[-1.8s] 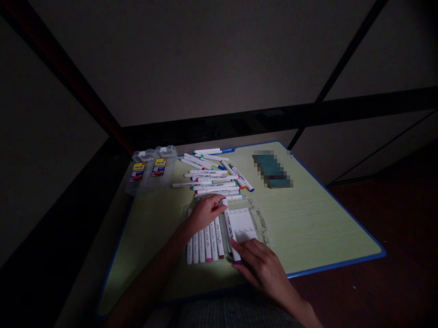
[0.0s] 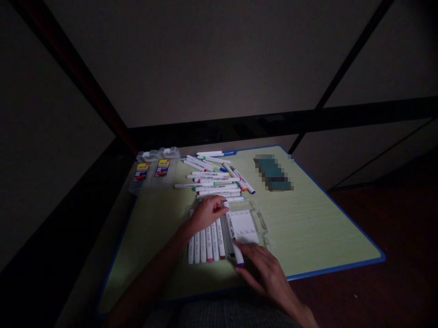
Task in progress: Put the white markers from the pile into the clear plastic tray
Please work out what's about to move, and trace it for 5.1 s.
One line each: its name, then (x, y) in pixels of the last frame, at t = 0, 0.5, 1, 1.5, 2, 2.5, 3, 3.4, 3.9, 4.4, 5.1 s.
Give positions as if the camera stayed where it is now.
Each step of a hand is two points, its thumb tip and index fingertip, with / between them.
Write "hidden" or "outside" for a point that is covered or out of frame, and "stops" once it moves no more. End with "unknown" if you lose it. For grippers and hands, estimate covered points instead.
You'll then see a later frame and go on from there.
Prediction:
white marker with purple cap: (234, 239) (244, 227) (260, 217) (261, 181) (255, 180) (250, 181) stops
right hand: (240, 267)/(234, 245) (263, 257)/(257, 250) (284, 241)/(280, 236) (275, 195)/(276, 195) (267, 193)/(267, 194) (263, 195)/(262, 195) stops

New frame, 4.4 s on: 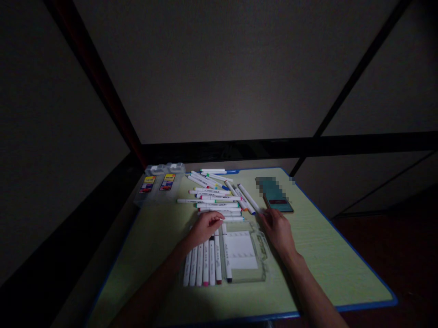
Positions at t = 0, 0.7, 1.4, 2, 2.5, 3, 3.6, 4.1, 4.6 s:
white marker with blue cap: hidden hidden hidden (219, 182) (220, 178) (220, 179) (222, 179) (226, 186) (228, 185)
white marker with orange cap: hidden hidden (235, 193) (235, 193) (239, 193) (239, 193) (240, 193) (243, 199) (245, 199)
left hand: (223, 222)/(225, 222) (223, 222)/(225, 222) (213, 196)/(214, 194) (200, 183)/(209, 172) (209, 186)/(218, 168) (209, 184)/(220, 169) (210, 183)/(219, 173) (213, 185)/(217, 179) (213, 183)/(216, 180)

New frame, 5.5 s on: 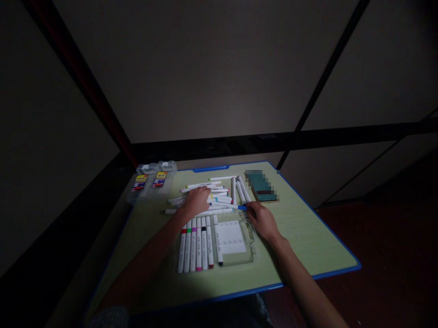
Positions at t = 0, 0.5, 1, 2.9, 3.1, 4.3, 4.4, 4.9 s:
bunch of white markers: (206, 196) (205, 196) (206, 196) (203, 186) stops
left hand: (205, 200)/(210, 196) (209, 206)/(213, 196) (210, 210)/(215, 195) (175, 215)/(176, 212) (183, 208)/(184, 207) (213, 199)/(214, 195) (211, 204)/(211, 203) (207, 213)/(208, 217)

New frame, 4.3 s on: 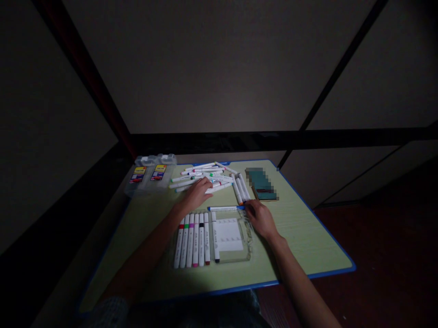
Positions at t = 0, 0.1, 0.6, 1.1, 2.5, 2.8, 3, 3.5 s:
left hand: (212, 195)/(213, 191) (210, 200)/(210, 199) (205, 208)/(206, 212) unknown

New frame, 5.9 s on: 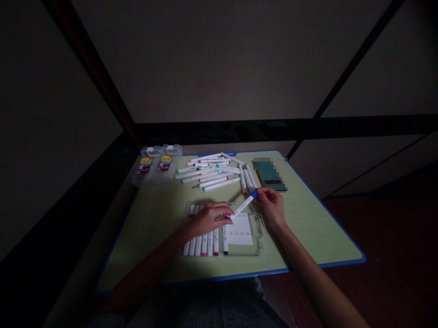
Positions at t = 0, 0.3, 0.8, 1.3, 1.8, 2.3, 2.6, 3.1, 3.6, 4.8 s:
white marker with blue cap: (243, 206) (244, 207) (237, 218) (234, 223) (232, 226) stops
left hand: (233, 223)/(234, 219) (237, 230)/(237, 221) (237, 247)/(233, 227) (241, 259)/(235, 236) (241, 259)/(235, 240) (239, 260)/(231, 240) (238, 260)/(230, 240) (236, 255)/(229, 239) (236, 253)/(230, 236) (233, 250)/(231, 237)
right hand: (257, 190)/(256, 184) (254, 189)/(252, 186) (244, 196)/(240, 194) (238, 203)/(231, 198) (237, 209)/(226, 203) (237, 212)/(224, 203) (236, 211)/(224, 203) (237, 211)/(224, 201) (237, 212)/(224, 207) (238, 212)/(224, 208)

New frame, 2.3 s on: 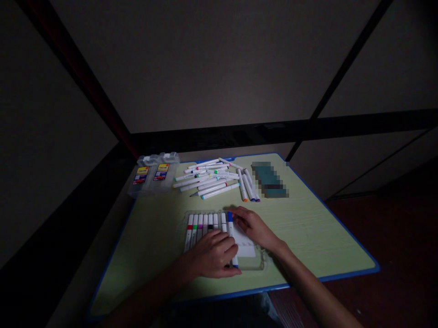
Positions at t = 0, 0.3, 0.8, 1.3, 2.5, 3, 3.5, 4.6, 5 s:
left hand: (241, 275)/(233, 252) (241, 274)/(232, 252) (238, 269)/(230, 251) (238, 267)/(232, 248) (236, 264)/(232, 249) (235, 261)/(232, 250) (231, 261)/(233, 249) (227, 249)/(232, 242) (226, 242)/(230, 237)

